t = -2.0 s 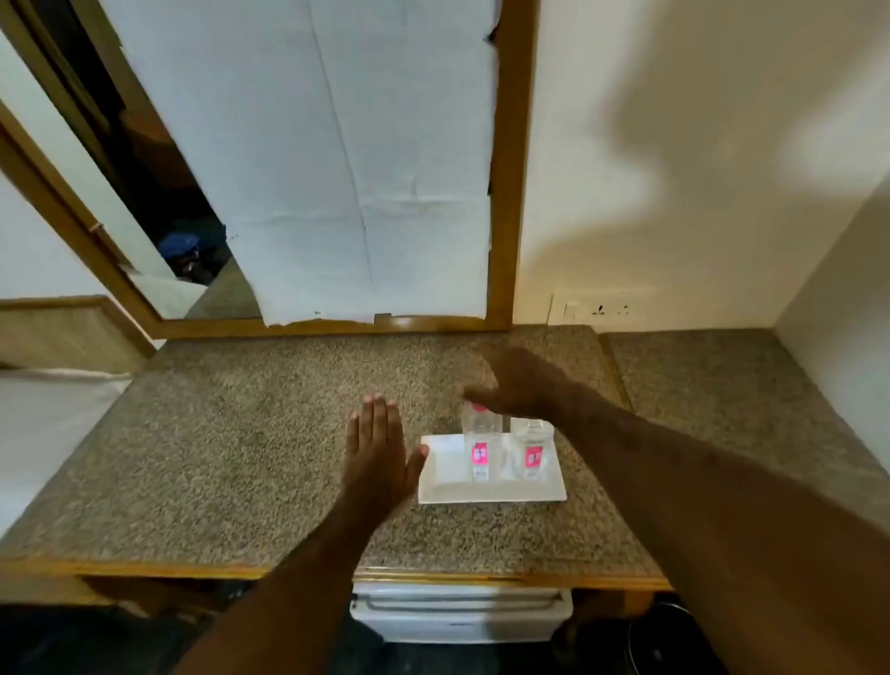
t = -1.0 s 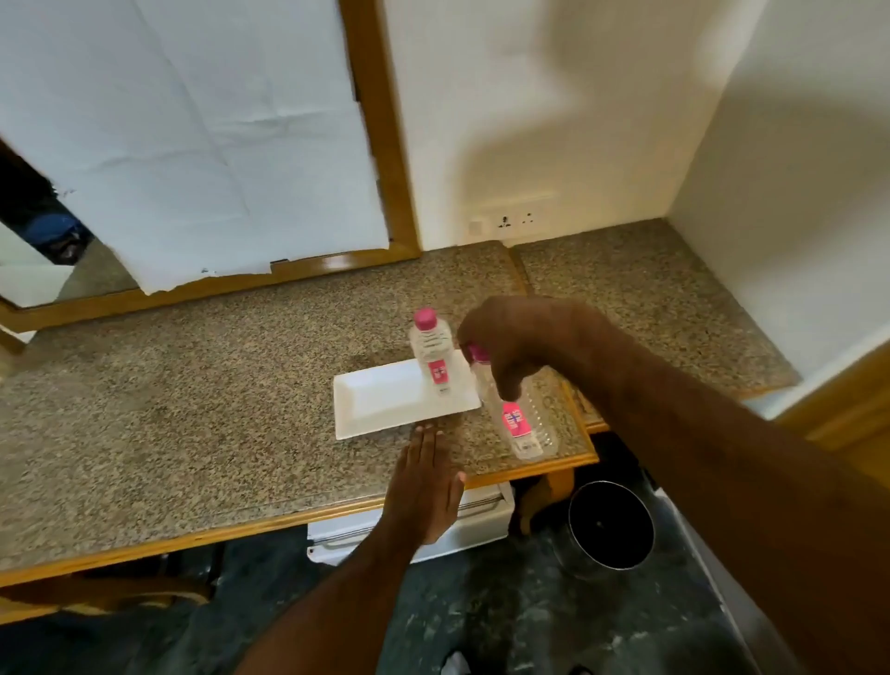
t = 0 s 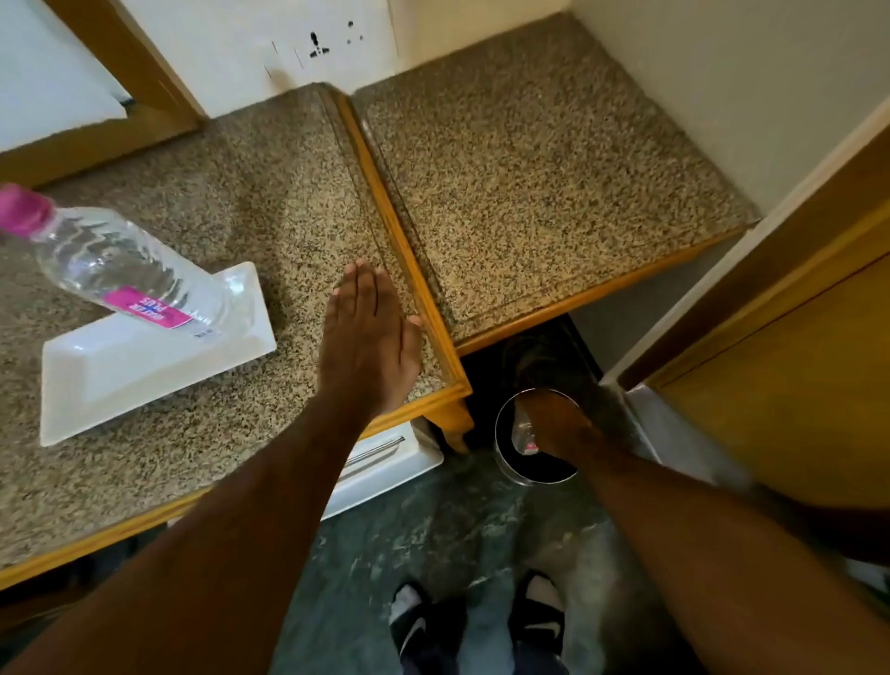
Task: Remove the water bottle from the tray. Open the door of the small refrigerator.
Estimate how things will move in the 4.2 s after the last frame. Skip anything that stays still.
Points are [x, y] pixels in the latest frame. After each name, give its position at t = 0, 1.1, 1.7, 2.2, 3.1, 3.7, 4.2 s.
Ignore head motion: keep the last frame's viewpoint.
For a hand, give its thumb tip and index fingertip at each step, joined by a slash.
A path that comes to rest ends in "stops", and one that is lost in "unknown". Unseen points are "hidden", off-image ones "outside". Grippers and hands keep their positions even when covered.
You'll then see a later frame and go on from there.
white mini refrigerator door: [373, 472] [373, 472] [352, 476] [354, 477] [345, 479] [344, 495] [350, 524]
left hand: [412, 317]/[378, 273] [199, 531]/[154, 496] [242, 539]/[224, 515] [252, 546]/[236, 516] [248, 550]/[235, 514] [255, 574]/[243, 538] [271, 628]/[260, 582]
right hand: [532, 432]/[524, 403] [350, 499]/[352, 503] [315, 512]/[313, 487] [330, 507]/[315, 477] [332, 501]/[317, 478] [336, 510]/[319, 487] [356, 535]/[328, 510]

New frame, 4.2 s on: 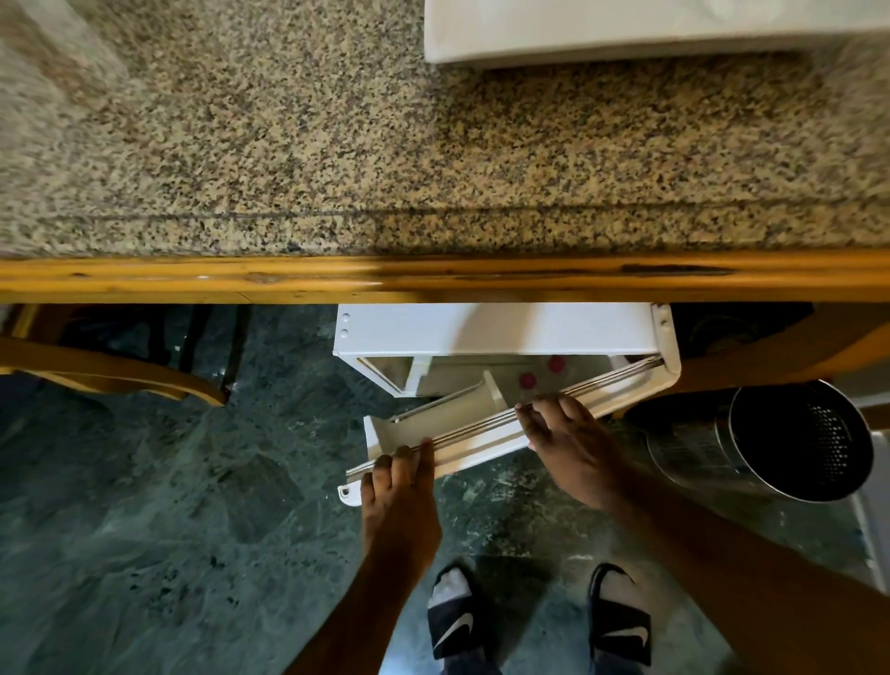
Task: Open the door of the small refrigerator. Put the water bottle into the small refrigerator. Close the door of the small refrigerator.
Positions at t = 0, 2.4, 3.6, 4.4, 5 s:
white mini refrigerator door: [498, 434] [660, 537] [687, 585] [521, 474] [505, 401]
clear water bottle with pink cap and label: [555, 370] [577, 452] [631, 604] [292, 610] [348, 474]
clear water bottle with pink cap and label: [527, 385] [577, 489] [785, 662] [526, 552] [482, 453]
left hand: [425, 510]/[422, 451] [575, 454]/[581, 446] [591, 586]/[575, 582] [293, 598]/[255, 597] [351, 461]/[326, 448]
right hand: [546, 451]/[526, 406] [578, 483]/[590, 476] [744, 609]/[715, 579] [529, 530]/[512, 471] [482, 439]/[481, 376]

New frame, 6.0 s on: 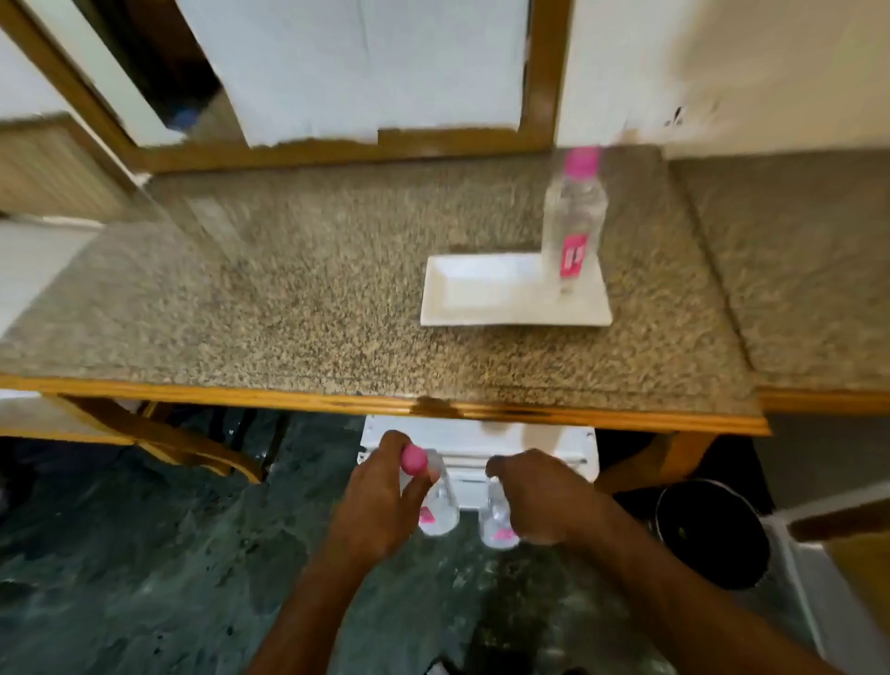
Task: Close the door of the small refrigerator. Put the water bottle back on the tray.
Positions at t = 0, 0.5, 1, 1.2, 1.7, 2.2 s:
clear water bottle with pink cap and label: [431, 494] [462, 297] [441, 187] [445, 197] [454, 218] [459, 218]
clear water bottle with pink cap and label: [498, 514] [556, 320] [505, 183] [506, 193] [507, 221] [514, 220]
left hand: [432, 470]/[415, 463] [470, 218]/[432, 193] [456, 146]/[437, 118] [462, 162]/[445, 138] [470, 181]/[452, 160] [476, 182]/[458, 162]
right hand: [504, 510]/[499, 491] [560, 242]/[546, 243] [512, 137]/[484, 115] [513, 158]/[486, 133] [517, 184]/[494, 161] [518, 182]/[498, 157]

